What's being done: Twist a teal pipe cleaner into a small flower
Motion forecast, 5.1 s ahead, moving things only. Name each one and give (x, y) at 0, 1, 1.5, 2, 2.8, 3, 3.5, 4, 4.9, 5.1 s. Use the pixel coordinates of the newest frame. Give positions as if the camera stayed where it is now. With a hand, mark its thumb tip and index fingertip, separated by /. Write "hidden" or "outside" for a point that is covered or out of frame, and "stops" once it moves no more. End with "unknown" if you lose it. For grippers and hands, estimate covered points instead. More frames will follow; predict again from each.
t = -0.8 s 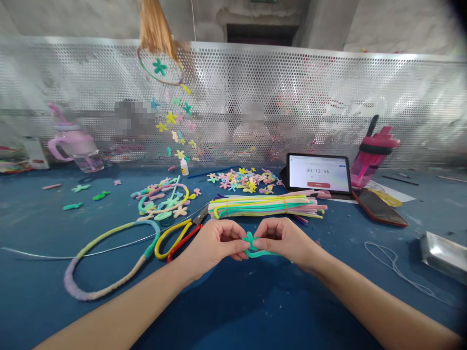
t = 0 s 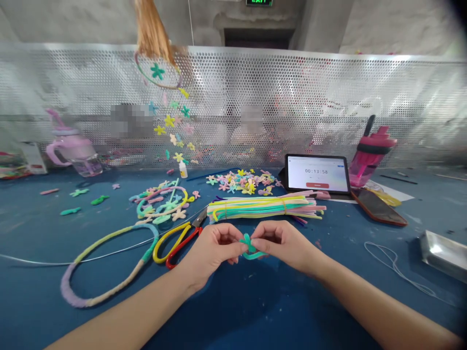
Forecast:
teal pipe cleaner flower: (248, 245) (250, 250) (248, 248) (248, 245) (249, 241) (248, 240) (249, 241) (249, 238) stops
left hand: (253, 247)/(245, 244) (250, 256)/(252, 252) (252, 252)/(246, 249) (253, 248)/(247, 243) (248, 239)/(249, 241) (247, 237)/(250, 241) (250, 249)/(247, 249) (249, 240)/(246, 244) (246, 236)/(239, 234) (249, 240)/(239, 239)
right hand: (251, 248)/(254, 248) (251, 247)/(255, 251) (250, 252)/(256, 249) (250, 247)/(256, 246) (251, 245)/(258, 244) (251, 245)/(260, 245) (251, 246)/(259, 242) (252, 243)/(259, 239) stops

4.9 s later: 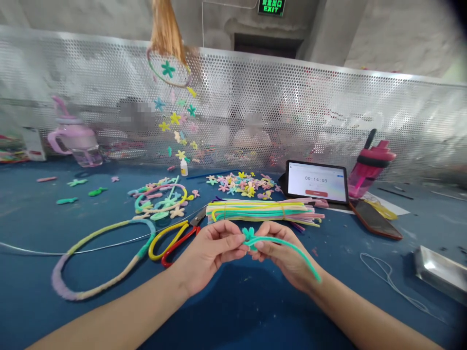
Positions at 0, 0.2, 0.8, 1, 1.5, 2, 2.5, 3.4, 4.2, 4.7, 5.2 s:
teal pipe cleaner flower: (250, 238) (249, 238) (248, 238) (247, 238) (249, 241) (250, 242) (255, 247) (249, 243) (250, 245) (252, 241) (248, 245)
left hand: (246, 238)/(239, 236) (249, 243)/(239, 241) (249, 242)/(238, 244) (248, 241)/(237, 245) (249, 245)/(238, 247) (250, 246)/(242, 248) (251, 253)/(247, 255) (252, 249)/(241, 246) (253, 254)/(243, 250) (249, 243)/(249, 240) (254, 256)/(249, 266)
right hand: (255, 243)/(260, 244) (254, 243)/(258, 242) (253, 243)/(258, 245) (252, 249)/(256, 245) (253, 246)/(254, 248) (253, 238)/(259, 249) (256, 244)/(263, 251) (248, 258)/(252, 253) (251, 250)/(256, 269) (254, 240)/(259, 263) (250, 246)/(261, 267)

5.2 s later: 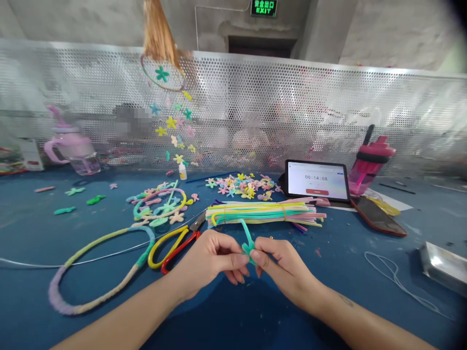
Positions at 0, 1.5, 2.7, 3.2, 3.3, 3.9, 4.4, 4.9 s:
teal pipe cleaner flower: (249, 250) (247, 249) (248, 258) (246, 258) (245, 256) (247, 249) (248, 248) (247, 239)
left hand: (255, 262)/(250, 272) (250, 264)/(249, 273) (249, 267)/(238, 289) (247, 265)/(233, 282) (249, 265)/(234, 281) (245, 255)/(253, 268) (246, 252)/(248, 271) (244, 241)/(245, 260)
right hand: (250, 251)/(262, 273) (249, 254)/(255, 251) (247, 270)/(253, 264) (248, 267)/(251, 263) (248, 265)/(250, 259) (250, 258)/(253, 251) (251, 252)/(255, 252) (251, 246)/(257, 251)

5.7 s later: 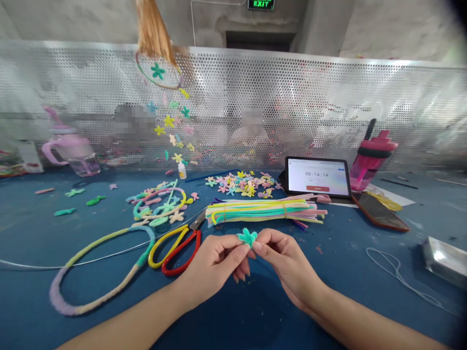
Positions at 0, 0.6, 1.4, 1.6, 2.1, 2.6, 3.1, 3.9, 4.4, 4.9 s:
teal pipe cleaner flower: (248, 238) (247, 244) (247, 252) (247, 252) (250, 248) (251, 244) (249, 244) (250, 248) (248, 241) (248, 242)
left hand: (250, 246)/(251, 266) (246, 254)/(249, 271) (248, 264)/(246, 282) (248, 264)/(245, 281) (248, 257)/(248, 252) (243, 250)/(242, 263) (253, 271)/(251, 278) (256, 256)/(247, 266) (249, 247)/(244, 254) (251, 249)/(245, 255)
right hand: (255, 244)/(260, 254) (252, 242)/(253, 243) (249, 260)/(253, 259) (248, 258)/(253, 259) (250, 249)/(256, 250) (253, 245)/(257, 249) (249, 245)/(255, 249) (251, 243)/(254, 251) (252, 245)/(260, 264) (253, 250)/(262, 270)

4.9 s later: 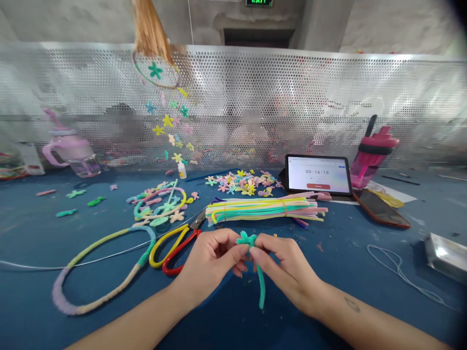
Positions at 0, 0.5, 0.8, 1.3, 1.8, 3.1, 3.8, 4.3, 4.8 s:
teal pipe cleaner flower: (247, 241) (243, 253) (244, 247) (246, 253) (249, 288) (243, 256) (243, 260) (248, 255) (252, 243)
left hand: (251, 247)/(245, 254) (253, 254)/(244, 262) (249, 244)/(243, 254) (250, 250)/(245, 259) (244, 292)/(239, 303) (256, 270)/(246, 272) (242, 245)/(241, 251) (241, 254)/(254, 256) (242, 267)/(257, 266)
right hand: (253, 249)/(262, 269) (249, 258)/(254, 273) (249, 252)/(249, 266) (246, 260)/(250, 272) (256, 273)/(258, 279) (248, 251)/(253, 256) (247, 253)/(252, 256) (250, 242)/(256, 248) (256, 233)/(261, 240)

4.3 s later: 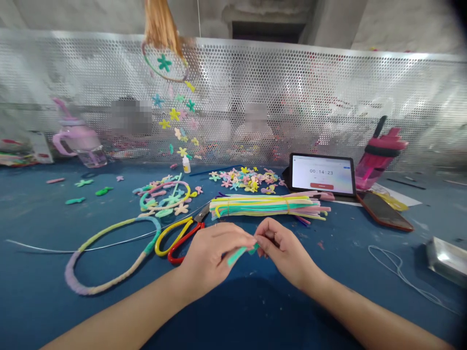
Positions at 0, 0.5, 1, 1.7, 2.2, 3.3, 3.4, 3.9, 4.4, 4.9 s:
teal pipe cleaner flower: (252, 248) (256, 236) (259, 234) (258, 234) (253, 243) (255, 234) (255, 233) (252, 236) (253, 240) (254, 251)
left hand: (246, 246)/(258, 249) (245, 259)/(261, 259) (259, 245)/(250, 244) (259, 243)/(255, 250) (264, 254)/(263, 264) (259, 246)/(252, 238) (257, 239)/(251, 237) (257, 241)/(253, 248) (258, 240)/(252, 248) (259, 251)/(253, 256)
right hand: (254, 236)/(259, 241) (260, 227)/(265, 235) (266, 227)/(268, 233) (266, 226)/(269, 235) (258, 233)/(262, 242) (264, 230)/(267, 237) (262, 231)/(266, 238) (258, 233)/(263, 240) (268, 222)/(259, 232) (251, 252)/(251, 265)

